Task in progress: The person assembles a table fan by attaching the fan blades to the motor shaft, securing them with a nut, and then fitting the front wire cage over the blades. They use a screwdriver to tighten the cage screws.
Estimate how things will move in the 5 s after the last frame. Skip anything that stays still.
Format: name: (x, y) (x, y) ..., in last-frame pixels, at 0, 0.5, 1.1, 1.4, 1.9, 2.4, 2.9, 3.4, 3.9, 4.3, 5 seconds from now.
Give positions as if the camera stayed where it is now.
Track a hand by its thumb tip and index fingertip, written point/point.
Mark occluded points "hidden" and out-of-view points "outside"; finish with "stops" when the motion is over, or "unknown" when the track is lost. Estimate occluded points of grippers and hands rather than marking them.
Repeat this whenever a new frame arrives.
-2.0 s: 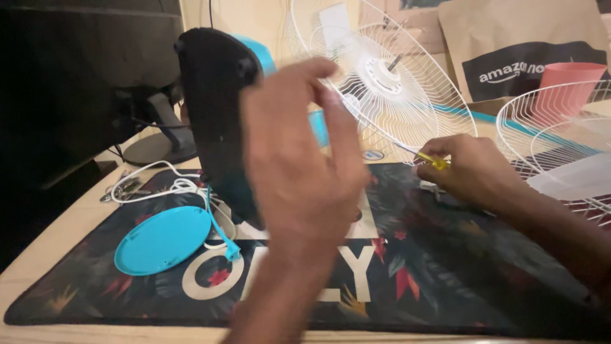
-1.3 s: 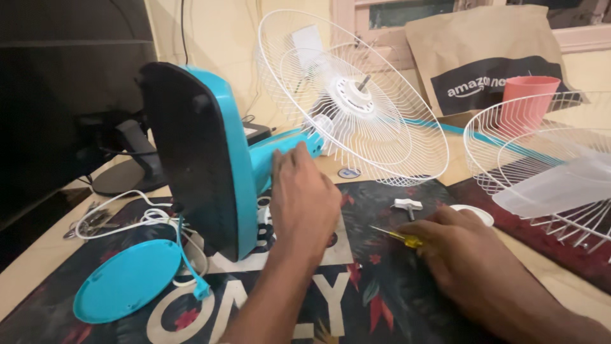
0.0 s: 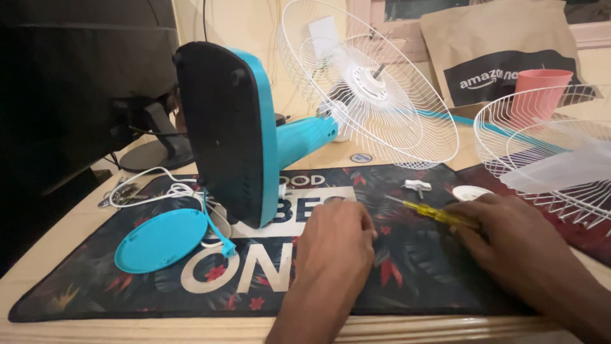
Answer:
yellow screwdriver: (430, 212) (420, 212) (444, 225) stops
round teal plastic cover: (161, 241) (161, 241) (161, 241) (161, 241) (139, 245) (166, 247) (261, 214) (406, 202) (428, 186) (392, 213) (380, 216)
left hand: (371, 230)/(368, 233) (360, 191)/(361, 194) (346, 214)/(338, 194) (303, 231)/(297, 215) (182, 255)/(180, 232) (191, 267)/(183, 256) (309, 264)/(300, 259) (407, 270)/(425, 244) (375, 180)/(357, 189) (363, 213)/(353, 196) (344, 162)/(330, 147)
right hand: (452, 231)/(450, 216) (444, 226)/(447, 215) (449, 218)/(450, 205) (406, 219)/(399, 201) (372, 231)/(371, 217) (401, 230)/(395, 217) (398, 206)/(390, 215) (461, 212)/(450, 193) (481, 200)/(477, 188) (508, 192)/(500, 184) (407, 174)/(413, 137)

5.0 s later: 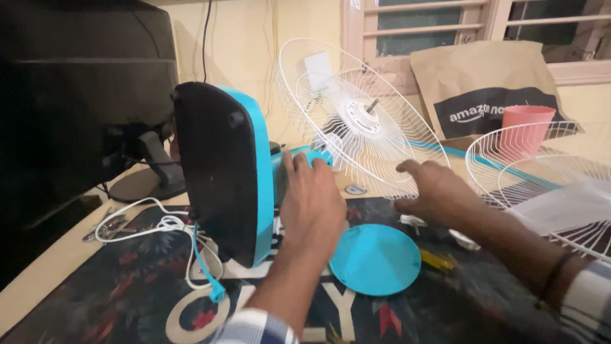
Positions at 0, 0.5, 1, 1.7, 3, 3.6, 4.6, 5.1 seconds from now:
teal table fan with rear wire cage: (307, 160) (312, 156) (286, 171) (288, 170) (304, 167) (303, 170) (294, 172) (284, 185)
translucent fan blades: (573, 204) (573, 204) (573, 204) (573, 204) outside (609, 173) (391, 95) (381, 105)
left hand: (333, 192)/(320, 177) (301, 187)/(289, 155) (271, 192)/(263, 170) (274, 174)/(260, 151) (447, 201)/(425, 180) (451, 194)/(428, 175) (263, 133)/(247, 127) (245, 151)/(238, 131)
right hand: (396, 205)/(400, 168) (403, 198)/(400, 188) (367, 222)/(351, 189) (399, 241)/(387, 205) outside/(596, 183) (605, 201)/outside (390, 128)/(412, 82) (374, 137)/(389, 82)

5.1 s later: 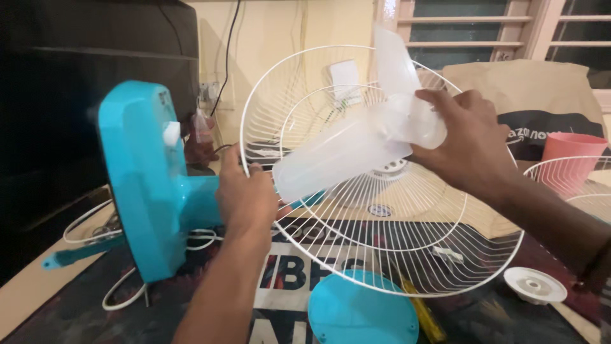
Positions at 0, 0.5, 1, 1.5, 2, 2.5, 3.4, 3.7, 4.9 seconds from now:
teal table fan with rear wire cage: (298, 199) (282, 182) (280, 187) (281, 186) (276, 184) (273, 184) (291, 190) (293, 189) (280, 190)
translucent fan blades: (412, 120) (396, 135) (393, 139) (393, 133) (409, 112) (401, 112) (387, 127) (387, 126) (400, 131)
left hand: (258, 162)/(251, 140) (255, 157)/(247, 147) (251, 160)/(248, 151) (251, 162)/(248, 153) (250, 158)/(246, 151) (252, 161)/(249, 156) (251, 161)/(246, 153) (255, 161)/(254, 155) (405, 143)/(387, 114)
right hand: (401, 154)/(422, 94) (390, 165)/(400, 105) (386, 171)/(395, 107) (387, 165)/(397, 100) (396, 144)/(415, 75) (390, 144)/(408, 81) (378, 161)/(398, 109) (386, 157)/(402, 113) (414, 119)/(412, 110)

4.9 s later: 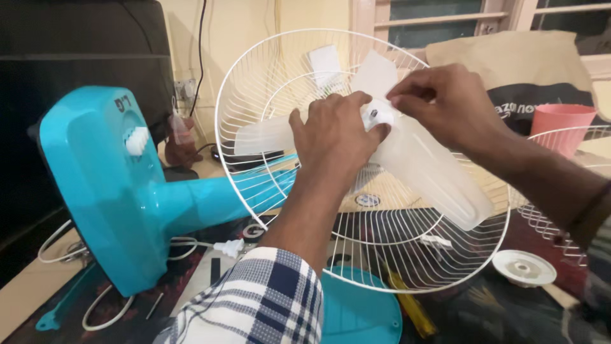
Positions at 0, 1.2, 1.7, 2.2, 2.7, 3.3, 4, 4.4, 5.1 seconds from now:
round white plastic nut: (523, 269) (523, 269) (523, 269) (523, 269) (523, 269) (517, 231) (444, 132) (406, 104) (401, 86)
left hand: (387, 130)/(367, 101) (364, 126)/(356, 98) (387, 137)/(377, 107) (386, 135)/(379, 111) (383, 134)/(372, 116) (381, 133)/(372, 112) (383, 134)/(363, 101) (384, 134)/(364, 101) (384, 135)/(355, 97)
right hand: (396, 104)/(394, 95) (387, 110)/(387, 107) (385, 116)/(388, 111) (483, 193)/(486, 181) (506, 289)/(498, 250) (513, 243)/(508, 226) (455, 121)/(440, 118) (411, 114)/(405, 96) (418, 91)/(403, 97)

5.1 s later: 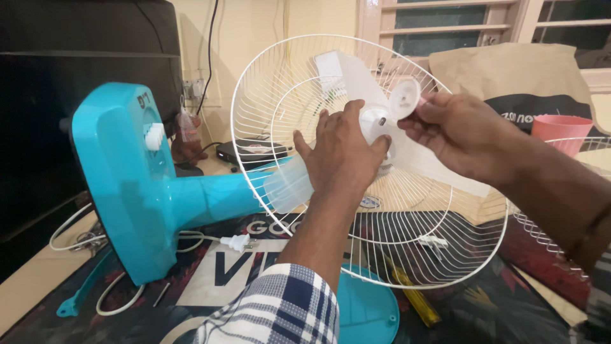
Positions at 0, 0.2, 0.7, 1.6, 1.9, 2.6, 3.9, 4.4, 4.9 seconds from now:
round white plastic nut: (405, 98) (409, 98) (387, 115) (381, 121) (381, 121) (383, 114) (404, 110) (378, 121) (380, 121)
right hand: (420, 103)/(405, 108) (427, 105)/(410, 109) (397, 125)/(396, 103) (389, 128)/(391, 102) (386, 128)/(395, 111) (370, 121)/(408, 127) (413, 114)/(403, 97) (389, 126)/(387, 105) (376, 119)/(407, 123)

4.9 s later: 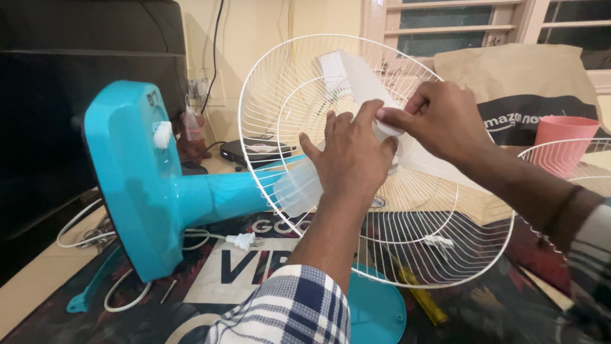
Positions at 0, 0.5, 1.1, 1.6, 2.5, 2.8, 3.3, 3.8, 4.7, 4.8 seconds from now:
left hand: (395, 146)/(377, 107) (393, 145)/(374, 110) (394, 146)/(375, 105) (392, 145)/(368, 105) (390, 134)/(367, 110) (397, 148)/(359, 101) (374, 158)/(363, 116) (368, 161)/(361, 112) (377, 156)/(362, 116) (376, 156)/(362, 118)
right hand: (384, 119)/(415, 123) (403, 122)/(382, 104) (381, 120)/(406, 115) (392, 129)/(393, 104) (388, 115)/(403, 113) (388, 124)/(385, 105) (399, 125)/(380, 106) (380, 118)/(404, 112) (385, 121)/(382, 103) (387, 124)/(382, 106)

